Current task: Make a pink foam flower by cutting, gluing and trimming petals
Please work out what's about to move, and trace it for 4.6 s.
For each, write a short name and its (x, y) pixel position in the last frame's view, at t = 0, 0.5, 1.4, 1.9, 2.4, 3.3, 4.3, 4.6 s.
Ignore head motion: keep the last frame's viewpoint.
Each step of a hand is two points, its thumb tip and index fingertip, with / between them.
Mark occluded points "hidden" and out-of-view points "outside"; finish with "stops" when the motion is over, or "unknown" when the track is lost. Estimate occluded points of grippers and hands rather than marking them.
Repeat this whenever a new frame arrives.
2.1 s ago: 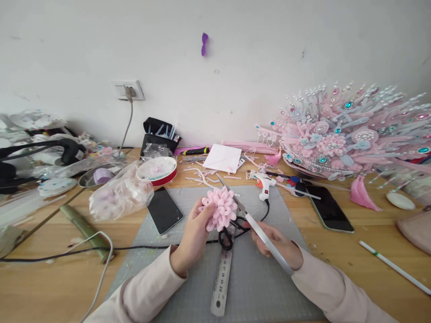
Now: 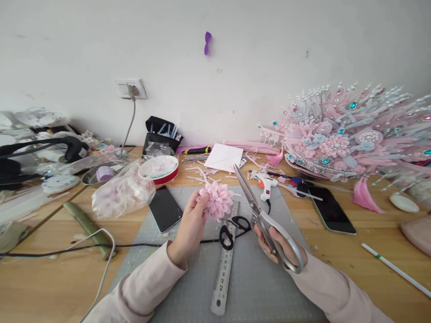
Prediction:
pink foam flower: (217, 199) (210, 195) (204, 193) (202, 192) (208, 195) (206, 194) (215, 199) (213, 198)
large silver scissors: (264, 219) (262, 216) (255, 224) stops
left hand: (209, 194)/(211, 193) (217, 197)/(212, 187) (207, 190)/(204, 188) (206, 188)/(204, 186) (211, 192)/(210, 189) (207, 189)/(206, 188) (213, 196)/(217, 195) (212, 195)/(216, 194)
right hand: (268, 227)/(256, 238) (276, 244)/(248, 223) (259, 244)/(243, 234) (262, 245)/(244, 236) (260, 242)/(244, 234) (261, 245)/(242, 234) (257, 240)/(242, 228) (256, 242)/(241, 230)

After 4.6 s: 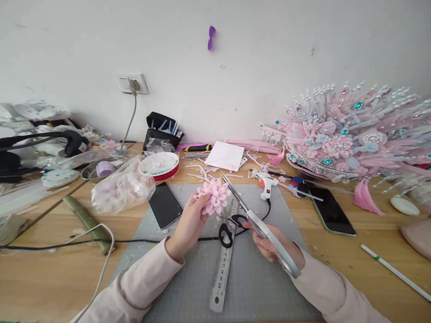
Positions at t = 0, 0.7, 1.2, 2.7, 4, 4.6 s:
pink foam flower: (213, 196) (222, 201) hidden (204, 190) stops
right hand: (255, 241)/(241, 228) (258, 240)/(243, 226) (255, 238)/(242, 224) (263, 247)/(241, 234) (256, 254)/(240, 237) (261, 251)/(242, 235)

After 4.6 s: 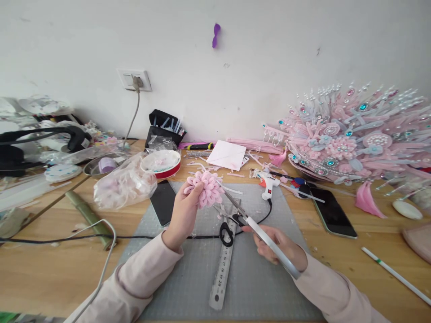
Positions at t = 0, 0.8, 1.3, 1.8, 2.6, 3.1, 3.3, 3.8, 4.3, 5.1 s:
left hand: (204, 183)/(205, 181) (201, 182)/(202, 180) (202, 182)/(202, 182) (204, 184)/(204, 185) (206, 187)/(207, 188) (204, 187)/(205, 189) (202, 185)/(203, 189) (197, 183)/(197, 187) (203, 185)/(202, 187) (206, 187)/(201, 186)
right hand: (262, 251)/(243, 235) (271, 244)/(244, 231) (271, 247)/(244, 236) (268, 249)/(244, 237) (258, 251)/(241, 235) (259, 249)/(241, 234) (260, 250)/(241, 234) (270, 253)/(241, 235) (260, 255)/(240, 233) (266, 252)/(242, 235)

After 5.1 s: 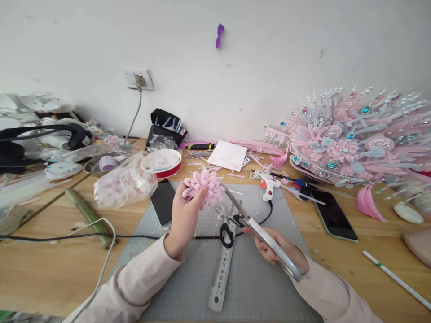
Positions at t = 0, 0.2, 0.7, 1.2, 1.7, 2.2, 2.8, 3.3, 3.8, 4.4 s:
pink foam flower: (204, 188) (205, 189) (203, 188) (204, 190) (205, 192) (205, 192) (203, 188) (211, 189) (218, 197) (222, 199)
large silver scissors: (257, 227) (256, 227) (257, 226) (257, 229) (257, 229) (256, 228) (264, 218) (266, 216) (266, 217) (261, 224)
left hand: (207, 187)/(202, 186) (208, 188)/(204, 186) (206, 187)/(201, 186) (206, 190)/(200, 190) (207, 193)/(201, 192) (206, 191)/(201, 188) (203, 187)/(200, 186) (208, 192)/(205, 188) (214, 195)/(207, 189) (217, 196)/(214, 189)
right hand: (267, 254)/(243, 237) (266, 255)/(241, 236) (266, 255)/(242, 236) (264, 257)/(242, 237) (256, 252)/(241, 236) (257, 250)/(242, 237) (278, 240)/(249, 230) (282, 227)/(247, 224) (278, 229)/(251, 224) (272, 253)/(248, 231)

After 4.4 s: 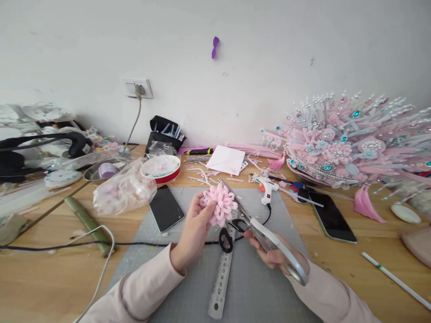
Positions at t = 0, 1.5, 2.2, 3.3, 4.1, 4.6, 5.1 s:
pink foam flower: (220, 204) (224, 212) (224, 211) (225, 214) (228, 220) (230, 222) (223, 211)
left hand: (215, 201)/(212, 193) (224, 207)/(217, 206) (223, 205)/(217, 205) (225, 208)/(222, 206) (229, 212)/(223, 211) (230, 216)/(226, 214) (219, 206)/(213, 205)
right hand: (270, 256)/(246, 235) (259, 257)/(244, 236) stops

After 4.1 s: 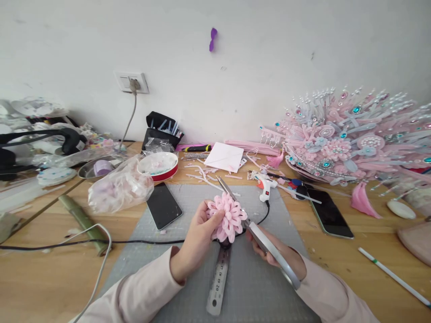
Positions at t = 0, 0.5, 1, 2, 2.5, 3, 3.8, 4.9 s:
pink foam flower: (226, 217) (228, 220) (221, 209) (219, 210) (222, 213) (223, 213) stops
large silver scissors: (255, 231) (256, 232) (259, 221) (258, 230) stops
left hand: (227, 210)/(221, 209) (229, 214)/(225, 211) (217, 203)/(211, 203) (216, 206)/(208, 201) (220, 208)/(210, 205) stops

